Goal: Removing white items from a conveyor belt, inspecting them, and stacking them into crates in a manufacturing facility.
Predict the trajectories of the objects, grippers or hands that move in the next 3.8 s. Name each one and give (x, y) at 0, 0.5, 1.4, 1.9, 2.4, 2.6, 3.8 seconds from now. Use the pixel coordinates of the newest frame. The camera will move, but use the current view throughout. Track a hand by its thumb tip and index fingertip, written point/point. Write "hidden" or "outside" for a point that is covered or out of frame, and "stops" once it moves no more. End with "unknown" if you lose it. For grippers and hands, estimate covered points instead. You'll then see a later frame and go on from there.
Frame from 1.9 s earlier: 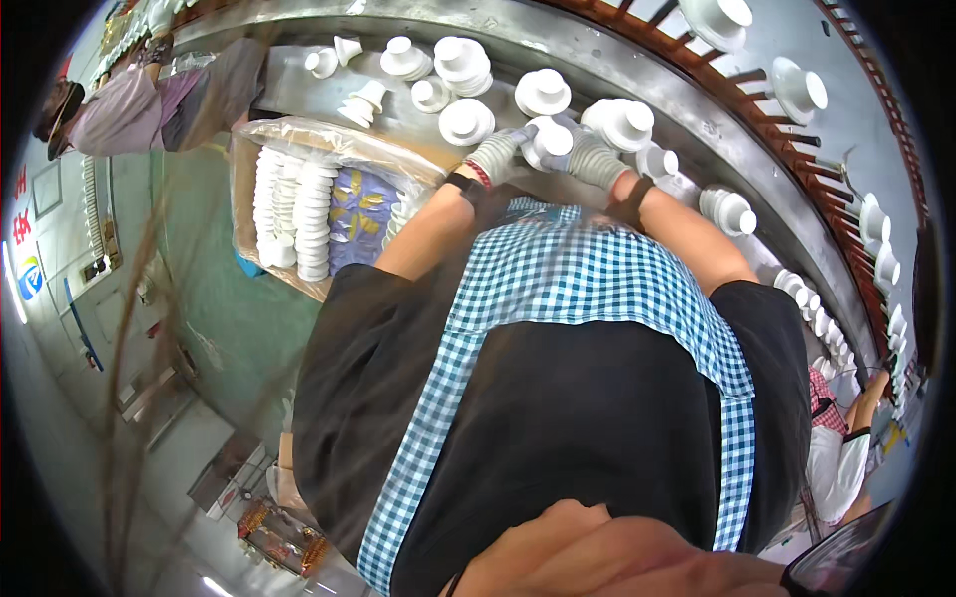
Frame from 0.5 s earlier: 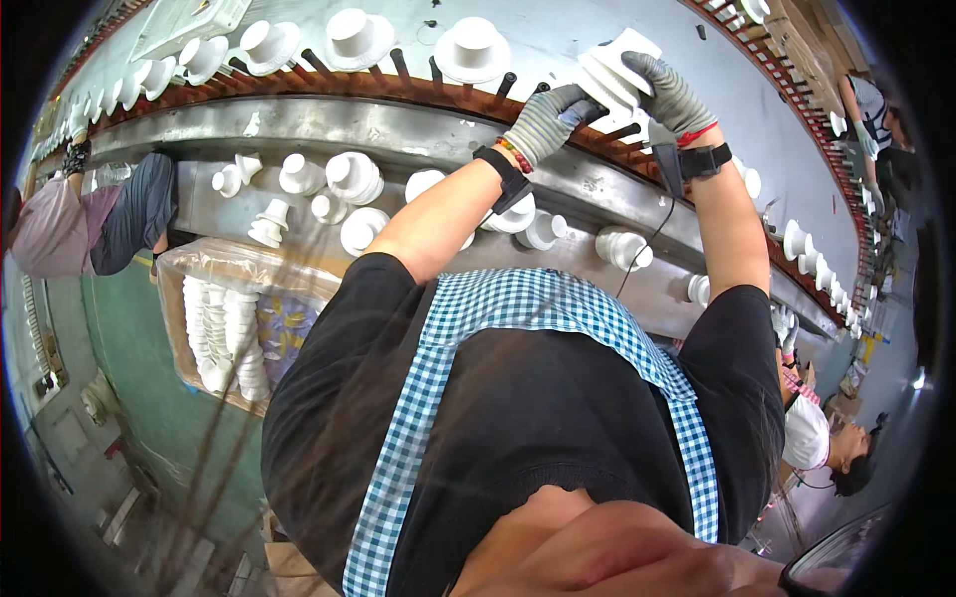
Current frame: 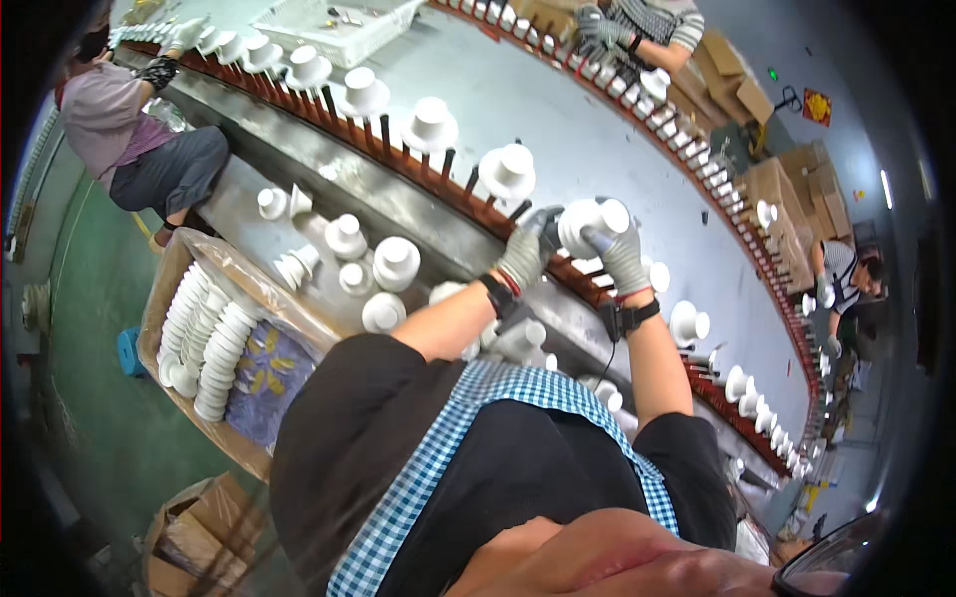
stack of white flanged plastic cups: (592, 227) (587, 187) (693, 308) (604, 240) (569, 209) (566, 194) (695, 318)
left hand: (555, 217)/(569, 211) (524, 172)/(533, 171) (630, 294)/(638, 282) (581, 247)/(581, 243) (547, 214)/(556, 213) (519, 204)/(517, 206) (679, 324)/(675, 313)
right hand: (582, 231)/(598, 204) (600, 182)/(600, 170) (697, 298)/(690, 287) (606, 242)/(608, 223) (564, 212)/(573, 197) (562, 192)/(565, 176) (696, 321)/(695, 301)

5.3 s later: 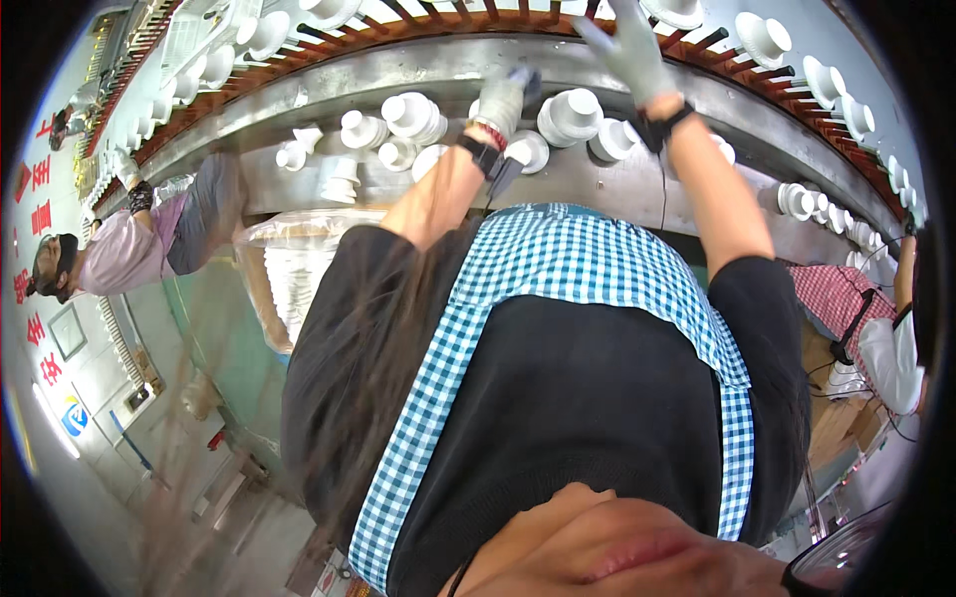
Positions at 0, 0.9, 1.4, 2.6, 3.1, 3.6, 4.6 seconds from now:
stack of white flanged plastic cups: (569, 116) (587, 108) (723, 145) (754, 169) outside outside outside
left hand: (530, 72)/(533, 69) (556, 106)/(555, 98) (654, 148)/(648, 138) (514, 129)/(507, 111) (690, 28)/(683, 2) outside/(613, 3) (449, 27)/(441, 19)
right hand: (580, 24)/outside (579, 112)/(591, 90) (709, 156)/(714, 139) (769, 170)/(768, 140) outside outside outside

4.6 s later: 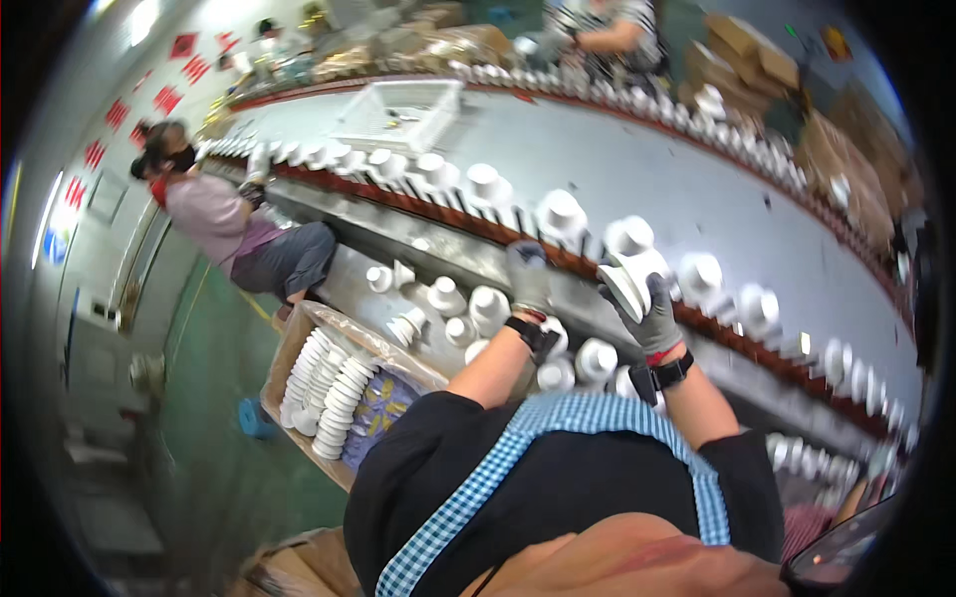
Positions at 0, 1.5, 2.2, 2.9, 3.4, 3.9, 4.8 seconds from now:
stack of white flanged plastic cups: (632, 284) (707, 275) (638, 242) (733, 360) (820, 373) (777, 304) hidden
stack of white flanged plastic cups: (596, 360) (596, 360) (596, 360) (596, 360) hidden hidden (638, 387)
left hand: (535, 254)/(532, 246) (691, 286)/(690, 285) (617, 251)/(625, 241) (623, 250)/(602, 234) (781, 348)/(785, 323) (759, 313)/(757, 305) (640, 399)/(643, 392)
right hand: (659, 273)/(620, 254) (704, 278)/(707, 252) (630, 248)/(639, 220) (745, 364)/(733, 332) (825, 374)/(825, 356) (785, 298)/(775, 282) (664, 409)/(672, 387)

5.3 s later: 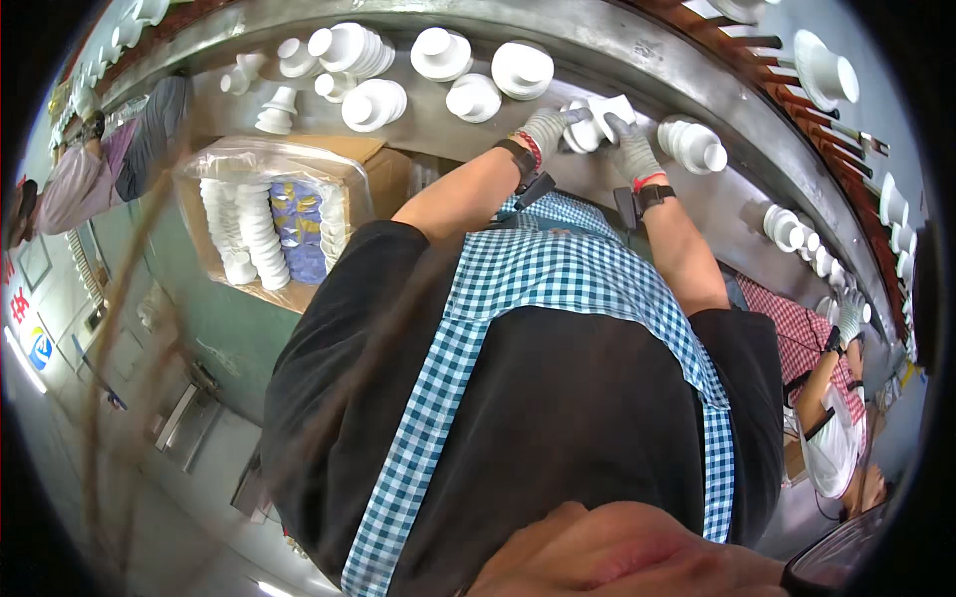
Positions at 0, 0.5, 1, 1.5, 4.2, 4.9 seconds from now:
stack of white flanged plastic cups: (596, 122) (705, 155) (774, 218) (760, 233) hidden outside
left hand: (585, 111)/(582, 113) (703, 167)/(701, 178) (494, 162)/(482, 145) (496, 150)/(486, 138) (794, 91)/(804, 59) outside
right hand: (602, 120)/(603, 105) (706, 156)/(699, 150) (752, 228)/(769, 201) (788, 243)/(761, 196) unknown

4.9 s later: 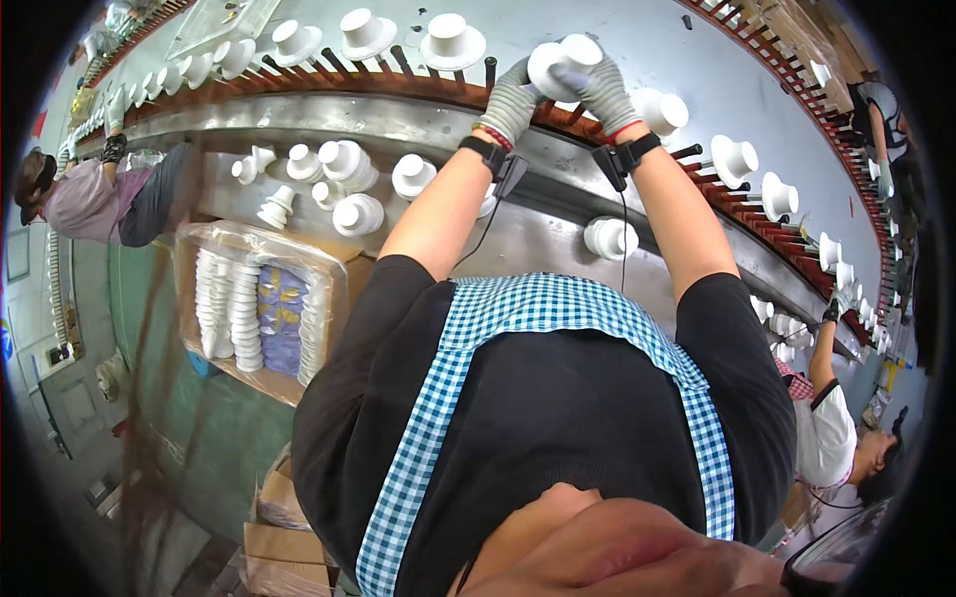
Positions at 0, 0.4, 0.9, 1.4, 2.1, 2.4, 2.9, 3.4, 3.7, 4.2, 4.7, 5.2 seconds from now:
stack of white flanged plastic cups: (563, 67) (514, 39) (557, 105) (715, 268) (719, 174) (716, 143) (709, 93) (609, 101) hidden hidden hidden hidden
stack of white flanged plastic cups: (443, 181) (443, 181) (443, 181) (443, 181) (443, 181) (443, 181) (443, 181) (443, 181) (443, 181) (542, 213) (572, 225) (727, 227)
left hand: (552, 75)/(553, 57) (495, 41)/(508, 35) (450, 64)/(456, 37) (728, 544)/(770, 560) (800, 456)/(823, 463) (813, 380)/(835, 386) (684, 148)/(680, 129) (595, 108)/(598, 99) (518, 148)/(525, 137) (520, 231)/(521, 207) (554, 216)/(558, 212) (673, 201)/(675, 184)
right hand: (552, 69)/(563, 46) (502, 37)/(511, 22) (562, 106)/(555, 82) (716, 267)/(706, 251) (729, 255)/(720, 239) (737, 240)/(729, 226) (709, 84)/(701, 77) (600, 104)/(605, 80) (565, 97)/(589, 67) (529, 215)/(547, 198) (563, 235)/(583, 205) (730, 237)/(729, 213)

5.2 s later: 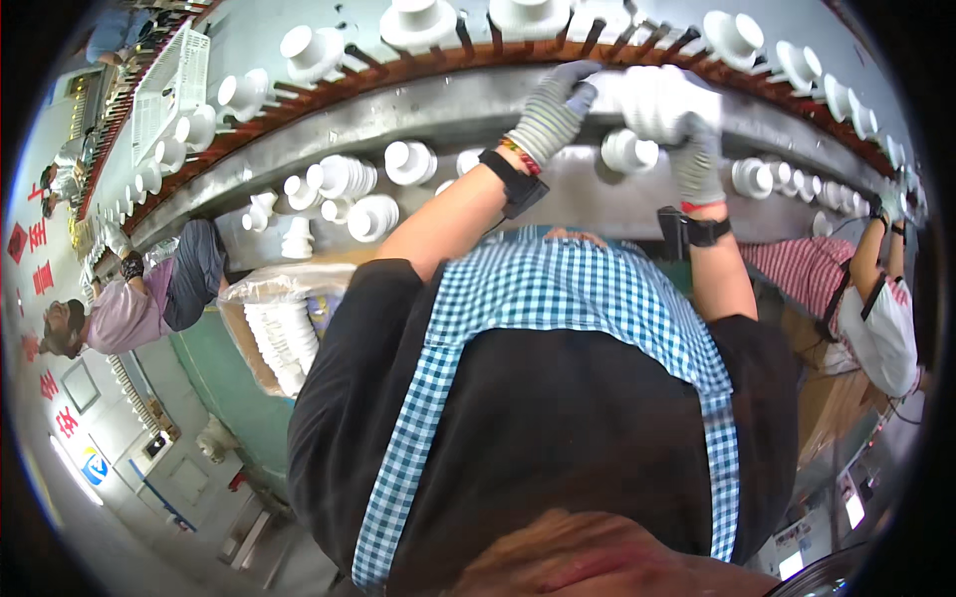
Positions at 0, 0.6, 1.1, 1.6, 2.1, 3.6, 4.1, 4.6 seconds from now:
stack of white flanged plastic cups: (665, 101) outside (453, 2) (474, 10) (835, 116) (811, 68) (793, 57) (819, 176)
left hand: (593, 90)/(591, 70) (560, 29)/(560, 8) (456, 21)/(467, 6) (366, 63)/(355, 60) (675, 101)/(689, 105) (736, 55)/(727, 40) (719, 34)/(705, 18) (632, 137)/(620, 123)
right hand: (681, 111)/(675, 80) outside outside outside (847, 118)/(839, 97) (761, 50)/(755, 15) (717, 25)/outside (781, 159)/(783, 129)

